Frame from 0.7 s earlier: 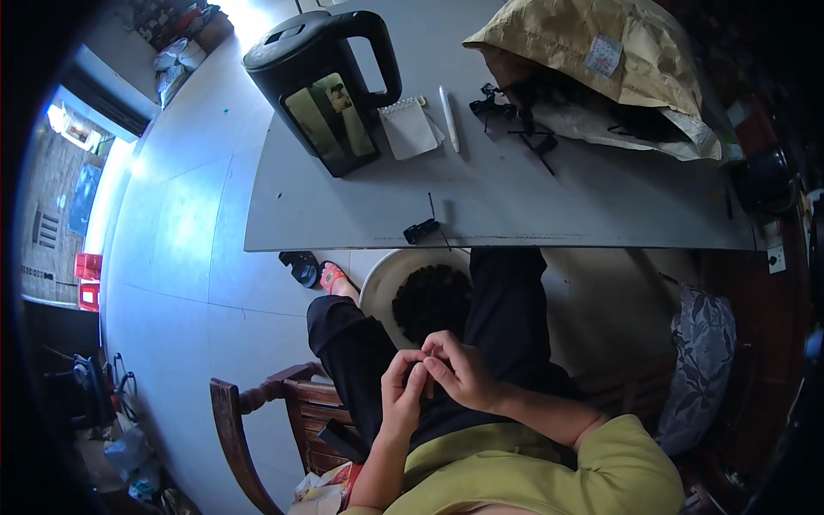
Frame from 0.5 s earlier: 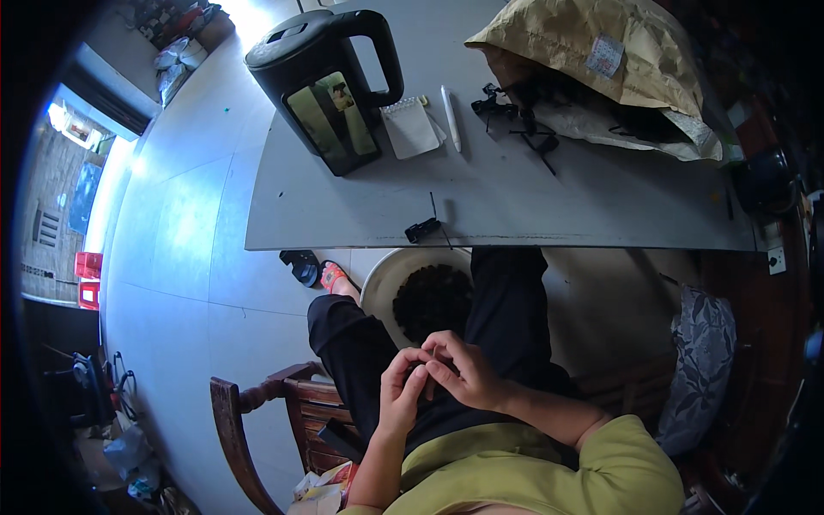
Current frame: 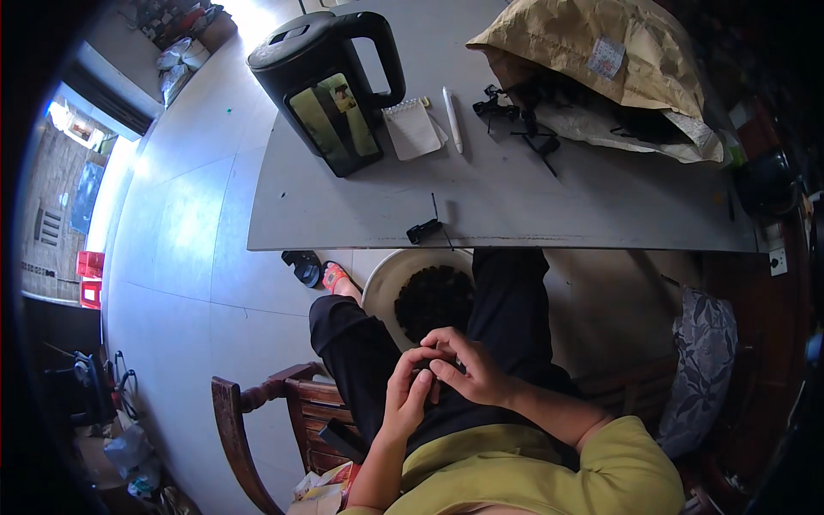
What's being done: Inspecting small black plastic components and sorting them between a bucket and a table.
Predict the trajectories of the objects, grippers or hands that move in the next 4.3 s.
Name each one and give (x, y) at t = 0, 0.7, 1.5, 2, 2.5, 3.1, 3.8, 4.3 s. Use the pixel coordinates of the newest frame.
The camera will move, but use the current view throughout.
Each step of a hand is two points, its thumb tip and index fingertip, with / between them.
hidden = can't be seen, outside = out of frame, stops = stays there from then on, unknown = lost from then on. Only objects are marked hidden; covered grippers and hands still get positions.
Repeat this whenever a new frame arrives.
small black plastic component: (426, 367) (445, 379) (431, 383) (422, 385) hidden hidden hidden hidden
small black plastic component with thin stems: (425, 230) (425, 230) (425, 230) (425, 230) (423, 314) (433, 367) hidden hidden
left hand: (430, 369)/(435, 354) (439, 386)/(433, 365) (450, 435)/(450, 412) (410, 395)/(411, 378) (413, 367)/(408, 363) (434, 376)/(429, 360) (432, 363)/(436, 351) (424, 358)/(430, 354)
right hand: (433, 366)/(426, 343) (456, 368)/(444, 367) (453, 431)/(447, 431) (437, 316)/(411, 285) (435, 321)/(418, 297) (446, 354)/(417, 346) (432, 348)/(424, 337) (425, 360)/(419, 342)

